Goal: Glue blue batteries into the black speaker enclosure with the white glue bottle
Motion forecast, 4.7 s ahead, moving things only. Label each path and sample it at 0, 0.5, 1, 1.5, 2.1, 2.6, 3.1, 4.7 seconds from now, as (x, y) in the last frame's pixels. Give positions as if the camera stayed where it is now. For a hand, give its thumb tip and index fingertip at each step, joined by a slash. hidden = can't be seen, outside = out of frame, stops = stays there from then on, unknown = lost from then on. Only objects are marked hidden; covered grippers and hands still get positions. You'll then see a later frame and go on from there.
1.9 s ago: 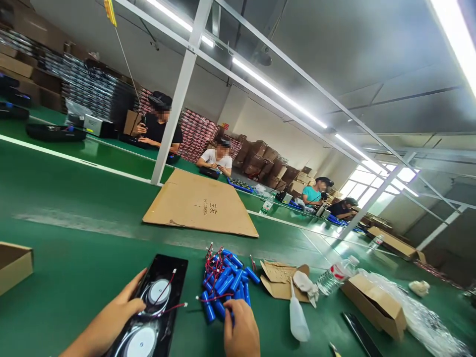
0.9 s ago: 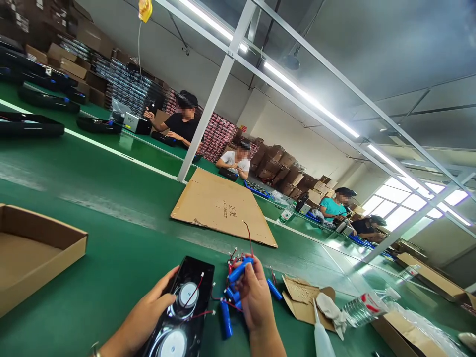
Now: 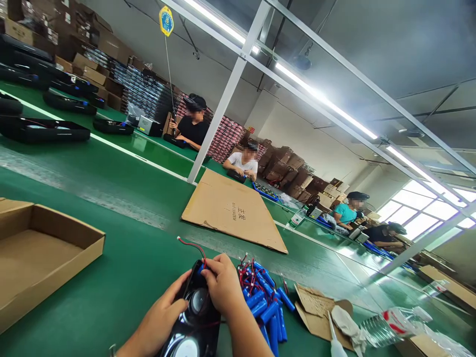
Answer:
black speaker enclosure: (193, 319) (189, 334) (190, 338) (192, 332) (194, 325) (194, 326) (195, 325) (191, 325)
white glue bottle: (337, 347) (337, 347) outside (312, 302) (234, 272) (221, 266) (219, 267) (224, 275)
left hand: (185, 297)/(191, 273) (189, 289)/(193, 272) (190, 288)/(194, 274) (191, 289)/(194, 275) (191, 289)/(195, 275) (189, 291)/(193, 275) (189, 289)/(193, 274) (187, 295)/(190, 274)
right hand: (207, 272)/(201, 269) (265, 276)/(266, 262) outside (317, 312)/(325, 293) (226, 281)/(242, 256) (216, 276)/(223, 252) (217, 276)/(222, 252) (221, 282)/(226, 260)

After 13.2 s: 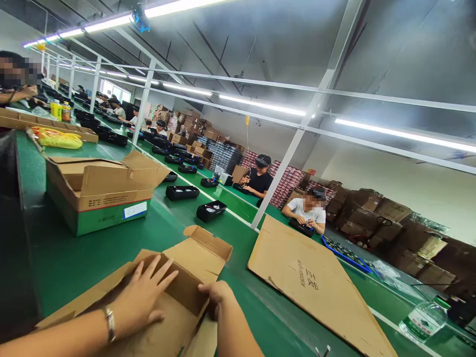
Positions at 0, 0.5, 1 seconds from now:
shallow brown cardboard box: (152, 302) (122, 319) (105, 340)
right hand: (201, 285)/(204, 280) (204, 322)/(186, 294) (199, 328)/(176, 309)

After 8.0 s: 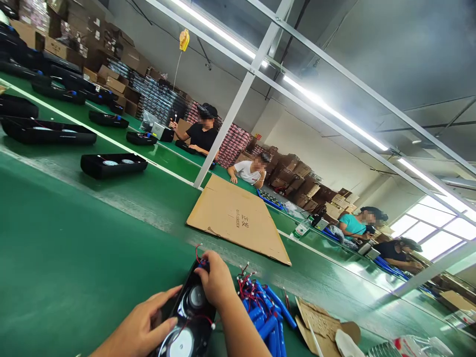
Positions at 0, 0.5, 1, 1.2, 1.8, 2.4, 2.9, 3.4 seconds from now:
white glue bottle: (318, 347) (334, 345) (352, 342) (330, 303) (264, 274) (225, 251) (219, 251) (217, 253)
left hand: (174, 317)/(183, 289) (177, 314)/(181, 289) (176, 310)/(182, 293) (175, 308)/(183, 293) (175, 311)/(184, 294) (174, 309)/(182, 294) (176, 307)/(183, 293) (175, 305)/(184, 293)
right hand: (199, 271)/(198, 257) (294, 310)/(298, 304) (337, 345)/(363, 347) (328, 321)/(346, 312) (266, 267)/(271, 253) (210, 248)/(224, 235) (203, 250)/(216, 236) (201, 253)/(214, 238)

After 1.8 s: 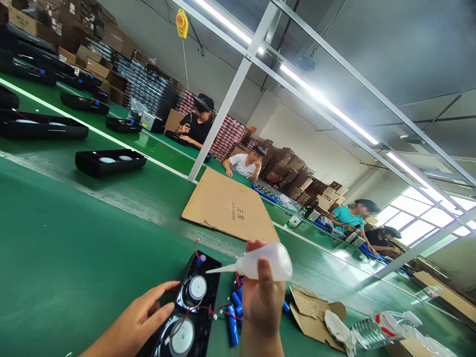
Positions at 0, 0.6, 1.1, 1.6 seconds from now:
white glue bottle: (260, 264) (222, 243) (215, 244) (214, 245)
right hand: (264, 258)/(268, 244) (207, 241)/(221, 228) (200, 243)/(213, 229) (198, 247)/(211, 231)

